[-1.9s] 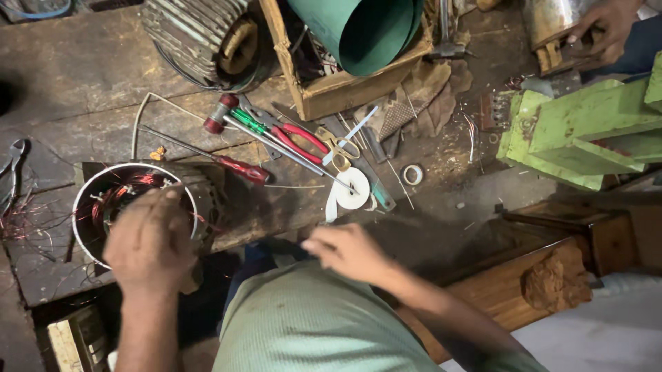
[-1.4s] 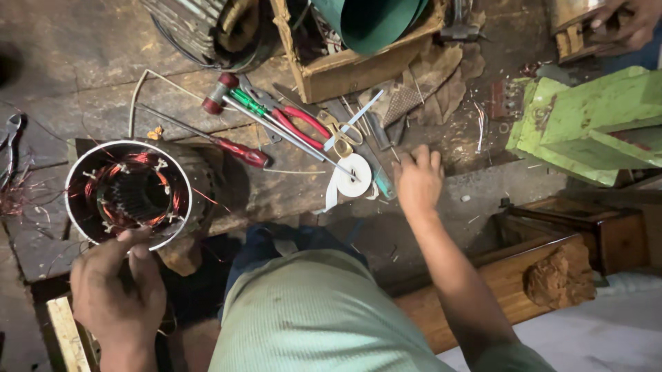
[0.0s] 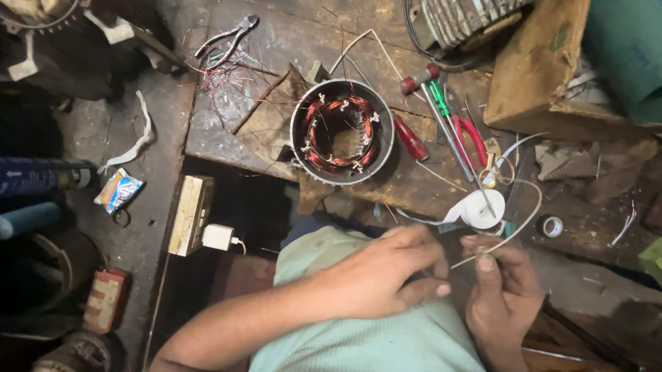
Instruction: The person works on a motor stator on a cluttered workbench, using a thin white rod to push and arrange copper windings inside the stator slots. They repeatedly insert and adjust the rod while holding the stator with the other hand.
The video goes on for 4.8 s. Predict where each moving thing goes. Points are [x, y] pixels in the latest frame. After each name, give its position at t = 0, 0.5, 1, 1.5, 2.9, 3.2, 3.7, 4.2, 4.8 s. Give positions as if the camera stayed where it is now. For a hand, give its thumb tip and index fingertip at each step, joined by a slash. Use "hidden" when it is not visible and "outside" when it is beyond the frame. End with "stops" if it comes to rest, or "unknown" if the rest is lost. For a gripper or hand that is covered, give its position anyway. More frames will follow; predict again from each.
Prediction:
brass-handled scissors: [490, 160] [490, 160] [490, 160] [490, 160] [503, 160] [500, 149] [491, 179] [493, 175] [497, 171]
thin white insulation sleeve: [517, 227] [422, 265] [424, 228] [458, 148] [490, 104] [507, 98] [505, 112] [511, 148] [519, 198]
left hand: [445, 295]/[443, 271] [395, 273]/[405, 260] [380, 227]/[396, 220] [375, 122]/[382, 114] [470, 93]/[471, 90] [477, 111]/[470, 112] [486, 143]/[483, 123] [550, 236]/[572, 231] [416, 150]/[425, 137]
right hand: [485, 258]/[483, 254] [459, 265]/[475, 260] [448, 253]/[453, 239] [466, 174]/[473, 162] [501, 166]/[516, 152] [483, 160]/[500, 162] [478, 201]/[475, 211] [532, 187]/[517, 175] [450, 231]/[442, 221]

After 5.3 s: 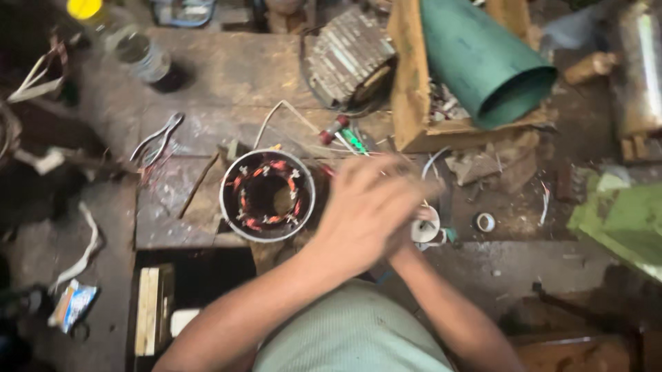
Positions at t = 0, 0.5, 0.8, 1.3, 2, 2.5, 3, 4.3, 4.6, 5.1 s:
thin white insulation sleeve: [457, 237] [504, 270] [540, 296] [542, 268] [533, 278] [529, 283] [514, 265] [423, 180] [376, 164] [385, 167]
left hand: [415, 216]/[427, 192] [406, 223]/[404, 220] [408, 240]/[404, 234] [404, 244]/[397, 239] [403, 244]/[398, 237] [405, 242]/[399, 233] [381, 225]/[374, 222] [328, 187]/[325, 178] [325, 185]/[322, 175] [316, 182]/[318, 170]

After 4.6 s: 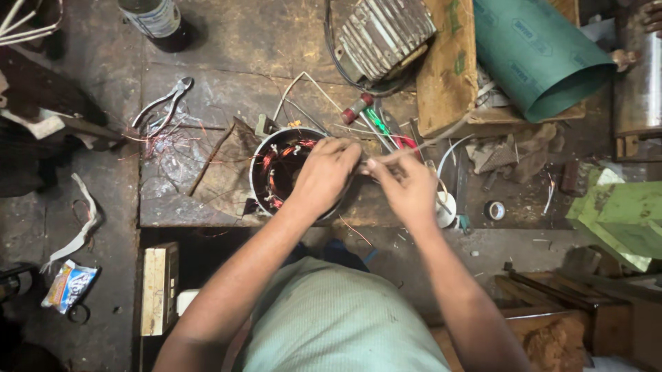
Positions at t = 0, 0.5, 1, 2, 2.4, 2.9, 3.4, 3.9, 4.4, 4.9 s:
thin white insulation sleeve: [414, 149] [428, 154] [418, 137] [355, 189] [345, 178] hidden hidden hidden hidden [349, 147]
thin white insulation sleeve: [370, 132] [370, 132] [370, 132] [370, 132] [370, 132] [370, 132] [370, 132] [376, 130] [387, 194] [405, 244]
left hand: [357, 167]/[355, 156] [349, 163]/[353, 151] [350, 156]/[349, 144] [393, 242]/[412, 220] [368, 213]/[381, 193] [369, 219]/[381, 192] [326, 172]/[331, 157] [322, 207]/[307, 197] [345, 230]/[332, 215] [338, 233]/[356, 207]
right hand: [374, 163]/[375, 161] [401, 169]/[400, 154] [359, 155]/[364, 154] [439, 247]/[443, 243] [434, 261]/[437, 258] [411, 252]/[403, 235] [423, 214]/[427, 195] [377, 125]/[382, 117] [411, 223]/[406, 210] [368, 245]/[364, 228]

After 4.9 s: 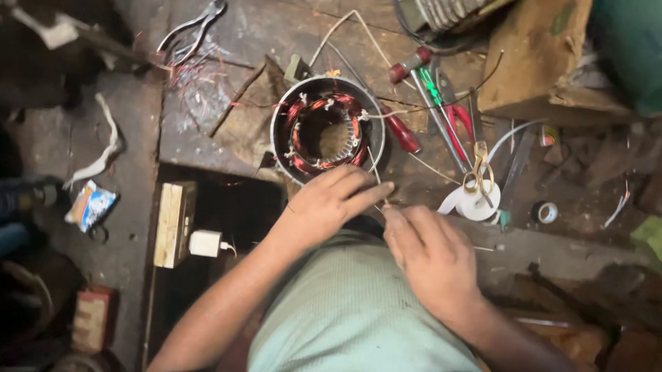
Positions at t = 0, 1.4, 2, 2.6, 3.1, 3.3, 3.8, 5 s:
brass-handled scissors: [479, 155] [482, 159] [455, 189] [476, 123] stops
thin white insulation sleeve: [434, 232] [454, 175] [457, 133] [446, 205] [385, 159] [371, 176] hidden [661, 212]
left hand: [360, 206]/[386, 182] [447, 192]/[449, 183] [459, 146]/[455, 129] [465, 253]/[495, 251] [364, 192]/[369, 174] [366, 184]/[368, 171] [367, 175]/[369, 169] [500, 260]/[485, 253]
right hand: [392, 226]/[390, 208] [473, 177]/[491, 164] [450, 209]/[443, 219] [470, 207]/[446, 206] [380, 198]/[380, 183] [392, 192]/[389, 190] [661, 266]/outside [552, 244]/[570, 232]

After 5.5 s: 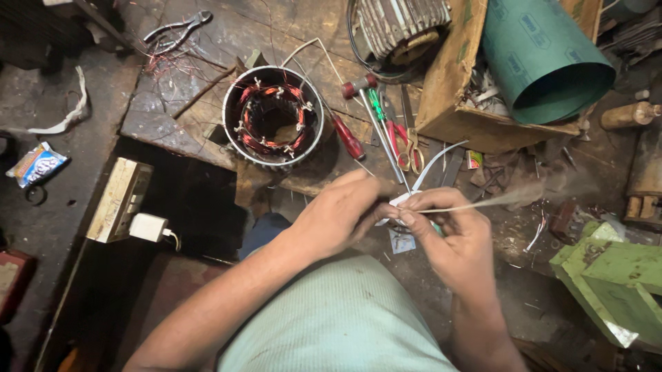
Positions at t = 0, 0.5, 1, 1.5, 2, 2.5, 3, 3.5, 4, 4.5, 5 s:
thin white insulation sleeve: [486, 204] [422, 177] [398, 159] [327, 165] [291, 163] [296, 188] [308, 189] [305, 187] [320, 164] [315, 149] [315, 149]
left hand: [396, 216]/[388, 198] [351, 191]/[346, 180] [319, 162]/[326, 148] [303, 164]/[324, 145] [286, 211]/[301, 202] [282, 180]/[302, 169] [272, 168]/[292, 159] [270, 167]/[288, 158] [290, 156]/[281, 144] [286, 151]/[276, 140] [285, 157]/[284, 141]
right hand: [409, 214]/[418, 203] [369, 186]/[372, 181] [353, 167]/[354, 162] [345, 175]/[355, 171] [267, 272]/[283, 259] [295, 286]/[301, 279] [436, 220]/[423, 222] [391, 213]/[396, 211] [387, 204]/[392, 199] [367, 208]/[369, 206] [357, 219]/[358, 221]

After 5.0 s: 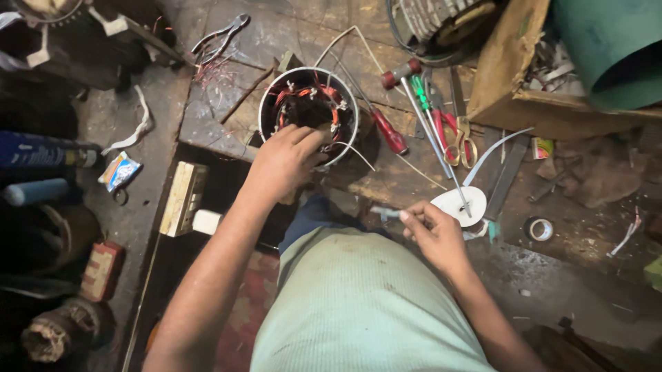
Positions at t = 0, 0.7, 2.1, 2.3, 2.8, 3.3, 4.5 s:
long bent cream sleeve: [368, 49] [368, 49] [529, 18] outside [512, 244] [483, 278] [434, 240]
red-tipped mallet: [420, 116] [420, 116] [484, 61] [471, 49] [471, 49] [471, 49] hidden
green-handled screwdriver: [424, 101] [424, 101] [455, 111] [427, 108] [422, 117] stops
steel-handled hammer: hidden hidden [434, 93] [427, 94] [418, 92] stops
left hand: [325, 157]/[323, 142] [328, 141]/[316, 126] [434, 153]/[437, 111] [475, 152]/[464, 85] [369, 213]/[388, 219] [315, 173]/[316, 157] [345, 149]/[347, 136]
right hand: [402, 216]/[404, 217] [421, 200]/[437, 177] outside outside [474, 247]/[482, 221] [403, 216]/[404, 195] [354, 182]/[356, 168]

